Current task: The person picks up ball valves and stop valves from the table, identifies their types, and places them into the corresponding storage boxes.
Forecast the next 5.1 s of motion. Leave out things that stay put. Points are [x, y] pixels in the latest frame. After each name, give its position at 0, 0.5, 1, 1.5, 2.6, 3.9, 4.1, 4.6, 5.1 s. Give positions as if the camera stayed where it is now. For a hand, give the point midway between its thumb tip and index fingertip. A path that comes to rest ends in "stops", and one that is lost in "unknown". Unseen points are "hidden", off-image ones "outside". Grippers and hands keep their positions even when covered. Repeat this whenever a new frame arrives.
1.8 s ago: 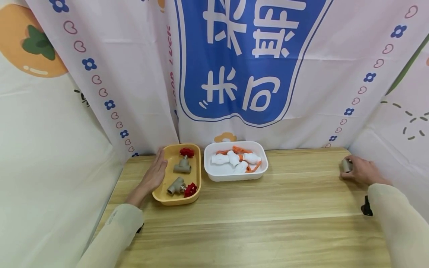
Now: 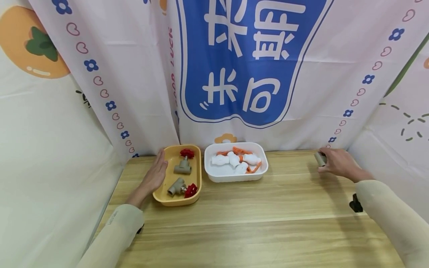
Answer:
gray stop valve with red handwheel: [321, 159] [312, 157] [302, 156] [292, 156] [275, 158] [252, 159] [248, 159] [237, 159] [225, 159]
right hand: [311, 161] [302, 159] [292, 158] [283, 158] [265, 159] [243, 161] [238, 161] [228, 161] [216, 162]

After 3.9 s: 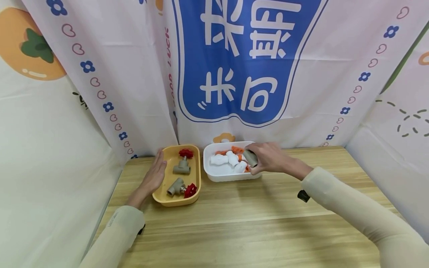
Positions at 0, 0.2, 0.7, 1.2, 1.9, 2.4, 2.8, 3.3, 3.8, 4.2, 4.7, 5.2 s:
gray stop valve with red handwheel: [251, 158] [247, 158] [236, 158] [224, 159] [203, 162] [190, 165] [182, 165] [179, 167] [179, 169] [180, 171] [179, 175] [181, 175]
right hand: [241, 160] [236, 160] [227, 160] [215, 162] [194, 165] [182, 166] [173, 167] [171, 169] [170, 172] [172, 174] [175, 169] [186, 160]

